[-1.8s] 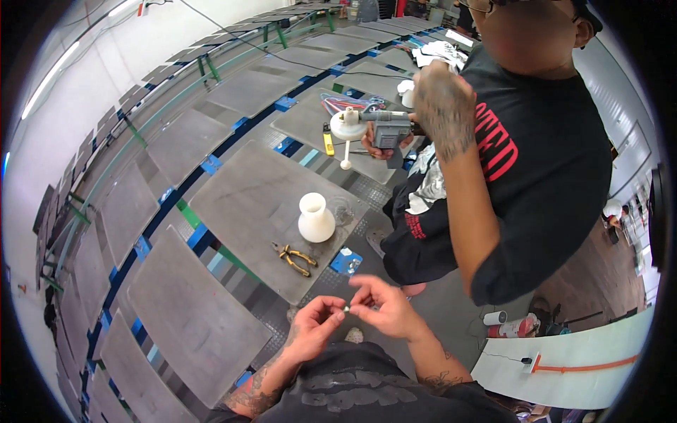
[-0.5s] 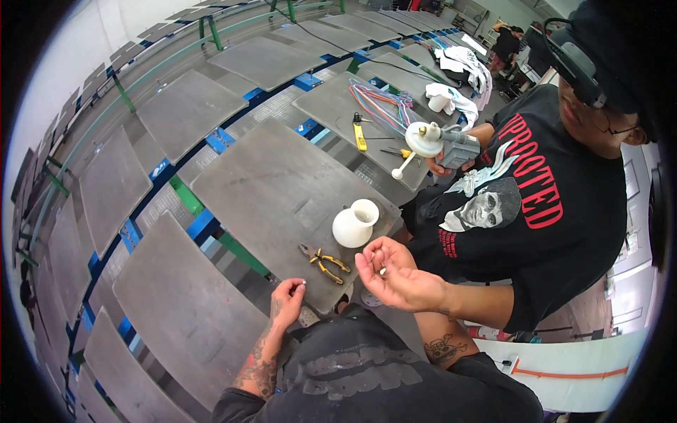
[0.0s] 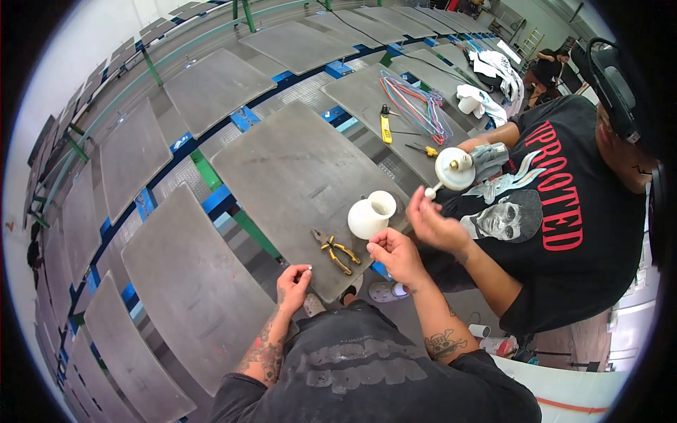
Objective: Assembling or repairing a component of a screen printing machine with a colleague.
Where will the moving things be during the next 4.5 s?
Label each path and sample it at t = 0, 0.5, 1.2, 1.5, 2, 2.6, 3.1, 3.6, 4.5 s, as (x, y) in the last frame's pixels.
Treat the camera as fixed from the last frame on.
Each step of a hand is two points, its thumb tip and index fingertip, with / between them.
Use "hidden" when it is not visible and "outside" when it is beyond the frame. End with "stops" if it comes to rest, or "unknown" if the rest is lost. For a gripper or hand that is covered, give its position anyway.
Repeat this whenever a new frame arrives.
right hand: (370, 247)/(372, 245) (375, 253)/(378, 251) (366, 253)/(369, 253) (392, 230)/(398, 219) (392, 174)/(429, 138) (416, 166)/(444, 143) (433, 163)/(456, 143) (433, 164)/(453, 143) (438, 165)/(458, 143)

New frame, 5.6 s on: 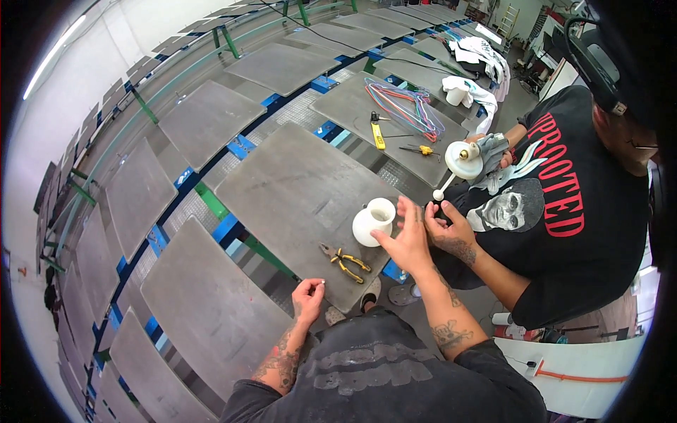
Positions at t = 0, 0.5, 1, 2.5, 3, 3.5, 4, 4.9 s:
white plastic spray gun cup: (372, 223) (381, 223) (400, 214) (394, 218) (400, 220) (393, 218) (390, 218) (380, 221)
right hand: (376, 231)/(396, 203) (376, 221)/(396, 203) (423, 215)/(416, 202) (422, 201)/(408, 193) (424, 203)/(407, 196) (429, 202)/(406, 193) (424, 199)/(412, 194) (430, 195)/(406, 190)

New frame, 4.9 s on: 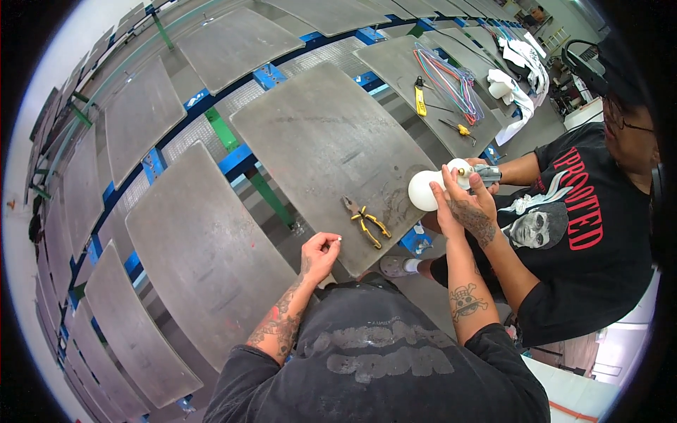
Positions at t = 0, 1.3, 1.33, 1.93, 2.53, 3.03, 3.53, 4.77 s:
right hand: (469, 178)/(451, 165) (473, 184)/(452, 171) (472, 183)/(451, 170) (465, 180)/(449, 165) (480, 174)/(453, 166) (486, 171)/(450, 167) (478, 173)/(445, 169) (483, 176)/(451, 167)

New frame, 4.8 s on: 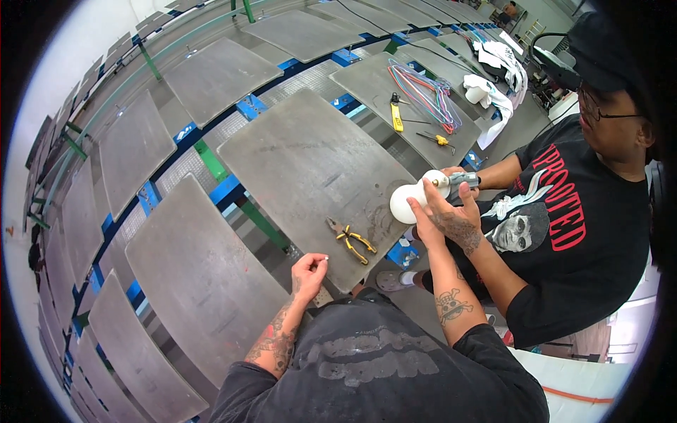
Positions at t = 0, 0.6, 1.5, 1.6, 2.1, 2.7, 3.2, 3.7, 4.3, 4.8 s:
small white-tipped metal valve pin: (327, 258) (317, 256) (342, 251) (352, 254) (375, 253) (404, 242) (388, 240) (438, 220) (533, 308) (441, 227)
left hand: (325, 261)/(325, 258) (318, 258)/(318, 257) (339, 255)/(340, 251) (350, 258)/(350, 253) (372, 254)/(371, 252) (395, 241)/(395, 237) (381, 238)/(382, 236) (388, 241)/(386, 240) (405, 253)/(403, 252) (414, 229)/(416, 217)
right hand: (459, 184)/(426, 179) (436, 185)/(411, 179) (395, 220)/(401, 212) (387, 239)/(391, 233) (383, 254)/(381, 252) (414, 250)/(413, 239) (398, 248)/(399, 239) (446, 235)/(450, 223) (542, 306)/(544, 295) (450, 239)/(448, 228)

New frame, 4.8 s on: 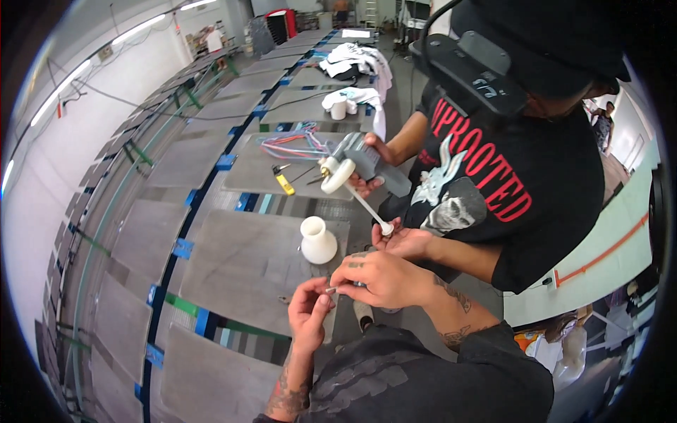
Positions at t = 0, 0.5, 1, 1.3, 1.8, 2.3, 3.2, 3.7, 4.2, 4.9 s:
small white-tipped metal valve pin: (331, 291) (345, 321) (361, 315) (385, 281) (365, 265) (404, 247) hidden hidden hidden hidden
left hand: (327, 295)/(326, 283) (343, 303)/(344, 295) (328, 313)/(325, 308) (292, 343)/(289, 342) (302, 357)/(298, 358) (301, 358)/(299, 358) (302, 359)/(300, 360) (301, 359)/(299, 360) (299, 360)/(296, 361) (315, 362)/(311, 365)
right hand: (345, 293)/(339, 285) (355, 306)/(353, 299) (377, 279)/(375, 272) (409, 239)/(407, 232) (405, 226)/(402, 219) (433, 218)/(431, 212) (420, 250)/(418, 241) (436, 330)/(440, 331) (460, 342)/(459, 342) (472, 360)/(471, 359)

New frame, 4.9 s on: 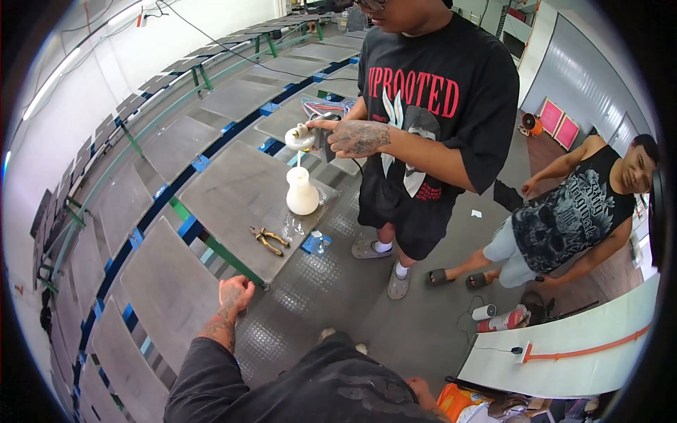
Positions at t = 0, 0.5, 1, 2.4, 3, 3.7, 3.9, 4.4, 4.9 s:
right hand: (406, 382)/(405, 381) (408, 373)/(407, 373) (406, 365)/(406, 364) (405, 370)/(403, 369) (402, 372)/(401, 372) (397, 369)/(397, 370) (395, 366)/(396, 368) (389, 368)/(390, 369) (375, 370)/(377, 371)

